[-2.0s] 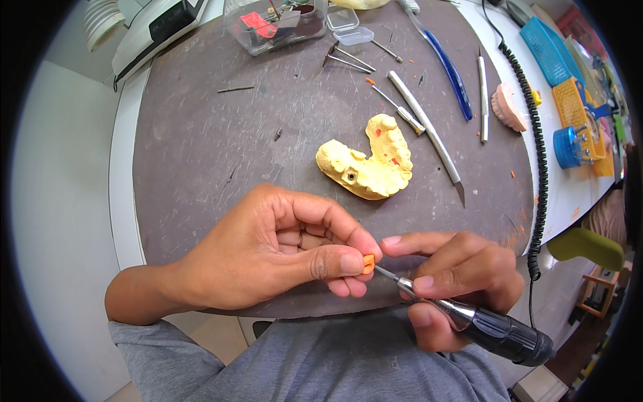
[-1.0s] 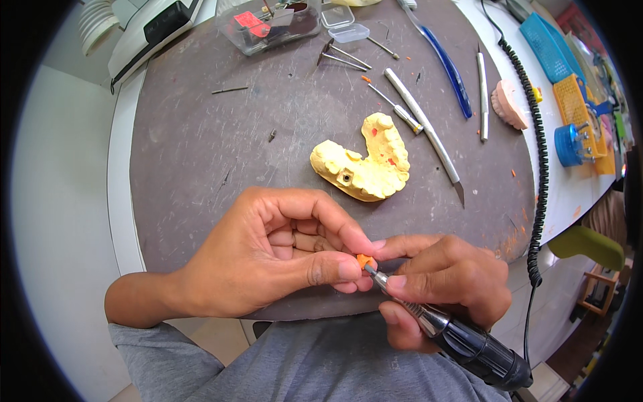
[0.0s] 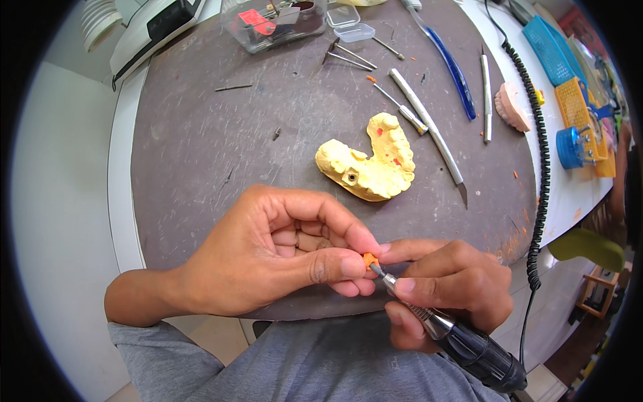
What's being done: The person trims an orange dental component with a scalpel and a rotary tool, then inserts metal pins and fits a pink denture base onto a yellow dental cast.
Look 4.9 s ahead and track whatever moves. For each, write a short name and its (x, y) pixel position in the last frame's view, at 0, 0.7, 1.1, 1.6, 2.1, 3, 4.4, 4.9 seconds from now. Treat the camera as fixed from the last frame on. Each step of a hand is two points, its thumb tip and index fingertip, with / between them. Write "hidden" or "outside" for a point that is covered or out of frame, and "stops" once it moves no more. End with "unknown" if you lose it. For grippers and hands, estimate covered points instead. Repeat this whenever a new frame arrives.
black rotary handpiece: (460, 339) (462, 335) (462, 337) (473, 334) (461, 338) (460, 334) (485, 328) (461, 331)
right hand: (376, 299)/(401, 284) (376, 307)/(403, 284) (377, 309)/(402, 287) (392, 308)/(417, 289) (378, 300)/(398, 284) (381, 302)/(396, 283) (406, 307)/(432, 282) (383, 304)/(404, 278)

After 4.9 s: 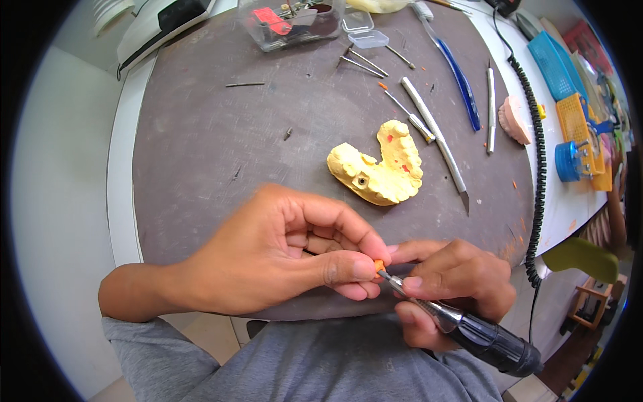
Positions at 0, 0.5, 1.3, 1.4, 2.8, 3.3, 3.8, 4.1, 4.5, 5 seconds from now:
small orange dental component: (379, 266) (385, 263) (342, 252) (326, 218) hidden hidden hidden hidden hidden (257, 109)
black rotary handpiece: (470, 331) (464, 338) (583, 208) (575, 197) (493, 50) (493, 47) stops
short metal screw pin: (288, 134) (288, 134) (288, 134) (288, 134) (293, 136) (358, 68) (366, 81) (371, 90) (374, 95) (408, 95)
left hand: (375, 267)/(379, 255) (374, 269)/(381, 252) (333, 265)/(349, 220) (317, 229)/(330, 188) (281, 143)/(279, 132) (352, 74)/(350, 86) (364, 90)/(358, 95) (366, 92)/(359, 98) (366, 94)/(362, 99) (360, 200)/(365, 145)
right hand: (389, 307)/(411, 282) (390, 310)/(412, 286) (562, 213)/(546, 206) (555, 205)/(547, 190) (496, 67)/(508, 50) (500, 69)/(510, 54) (378, 86)/(392, 84) (397, 90)/(403, 90) (383, 92)/(391, 99) (414, 91)/(418, 94)

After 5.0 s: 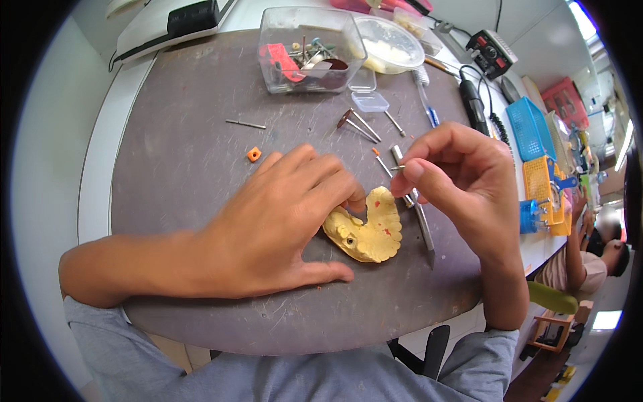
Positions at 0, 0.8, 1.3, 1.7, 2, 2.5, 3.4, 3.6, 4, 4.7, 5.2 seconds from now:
yellow dental cast: (370, 233) (363, 204) (361, 209) (363, 206) (362, 206) (360, 201) (354, 219) (344, 219) (345, 219) (354, 233) (353, 236)
short metal screw pin: (398, 168) (373, 217) (374, 216) (377, 218) (376, 218) (375, 213) (350, 241) (333, 241) (337, 236) (348, 224) (346, 230)
left hand: (339, 251)/(352, 205) (355, 244)/(376, 181) (357, 249)/(377, 185) (361, 249)/(378, 182) (361, 247)/(378, 182) (362, 244)/(374, 188) (326, 256)/(336, 223) (314, 256)/(327, 226) (317, 249)/(324, 235) (332, 262)/(336, 208) (331, 265)/(340, 218)
right hand: (405, 166)/(405, 167) (392, 216)/(389, 208) (389, 223)/(389, 215) (391, 217)/(391, 209) (390, 218)/(393, 213) (393, 215)/(393, 207) (375, 248)/(385, 216) (370, 248)/(373, 229) (369, 248)/(372, 227) (375, 248)/(379, 201) (375, 254)/(383, 213)

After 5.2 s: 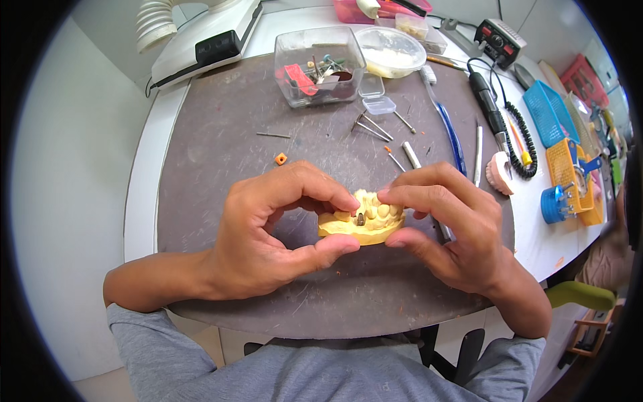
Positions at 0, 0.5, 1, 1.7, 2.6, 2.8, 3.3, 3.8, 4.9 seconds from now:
small orange dental component: (280, 159) (280, 159) (280, 159) (280, 159) (349, 225) (355, 224) stops
yellow dental cast: (363, 221) (364, 209) (365, 207) (358, 210) (363, 208) (366, 208) (363, 211) (365, 208) (352, 218)
short metal screw pin: (361, 218) (357, 227) (345, 203) (328, 172) (328, 172) hidden hidden hidden (333, 177)
left hand: (347, 250)/(351, 206) (341, 235)/(349, 215) (346, 231)/(349, 223) (274, 137)/(284, 131) (333, 229)/(347, 213) (338, 234)/(348, 217) (341, 239)/(354, 209) (337, 234)/(341, 222) (319, 195)/(317, 169)
right hand: (388, 240)/(391, 201) (388, 238)/(392, 221) (385, 236)/(388, 220) (387, 235)/(389, 221) (390, 240)/(386, 221) (390, 240)/(386, 223) (385, 237)/(393, 225) (385, 237)/(394, 226) (355, 171)/(356, 165)

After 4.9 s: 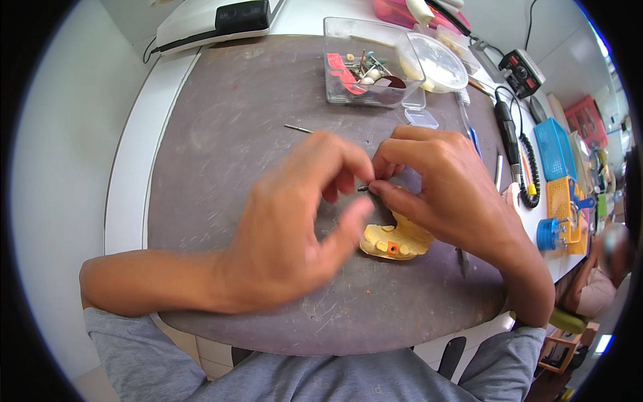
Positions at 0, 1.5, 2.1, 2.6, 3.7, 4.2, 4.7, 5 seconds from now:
yellow dental cast: (398, 240) (398, 240) (398, 240) (398, 240) (396, 227) (398, 226) (396, 226) (392, 225)
short metal screw pin: (364, 188) (388, 200) (386, 203) (394, 202) hidden hidden hidden hidden
left hand: (356, 210)/(360, 183) (375, 194)/(369, 201) (375, 196)/(369, 206) (379, 211)/(369, 196) (370, 261)/(380, 233) (371, 261)/(379, 234) (373, 265)/(377, 236) (372, 264)/(372, 237)
right hand: (389, 186)/(389, 178) (399, 211)/(402, 198) (400, 215)/(403, 199) (404, 209)/(406, 199) (425, 258)/(418, 247) (429, 257)/(423, 244) (426, 255)/(422, 245) (415, 254)/(417, 242)

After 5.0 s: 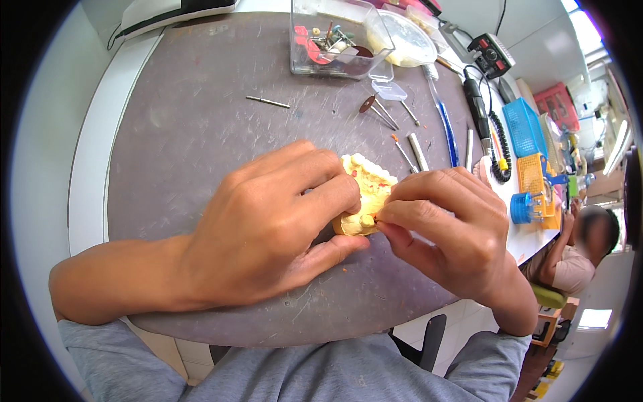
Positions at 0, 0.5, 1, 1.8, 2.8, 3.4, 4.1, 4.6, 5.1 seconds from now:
small orange dental component: (377, 221) (369, 224) (362, 228) hidden hidden hidden hidden hidden hidden
yellow dental cast: (367, 196) (367, 194) (371, 203) (372, 202) (370, 204) (371, 204) (387, 207) stops
small silver screwdriver: (411, 166) (411, 166) (411, 166) (415, 170) (424, 231) (395, 230) (395, 231) (392, 231) (384, 232)
left hand: (346, 241)/(346, 210) (343, 239)/(343, 208) (336, 244)/(355, 218) (330, 227)/(339, 223) (333, 233)/(340, 223) (338, 231)/(342, 221) (351, 230)/(345, 221) stops
right hand: (391, 228)/(394, 213) (387, 232)/(392, 216) (423, 211)/(438, 186) (422, 178)/(434, 175) (417, 235)/(428, 221) (403, 236)/(411, 223) (388, 254)/(420, 227) (382, 250)/(420, 229) (384, 247)/(419, 228)

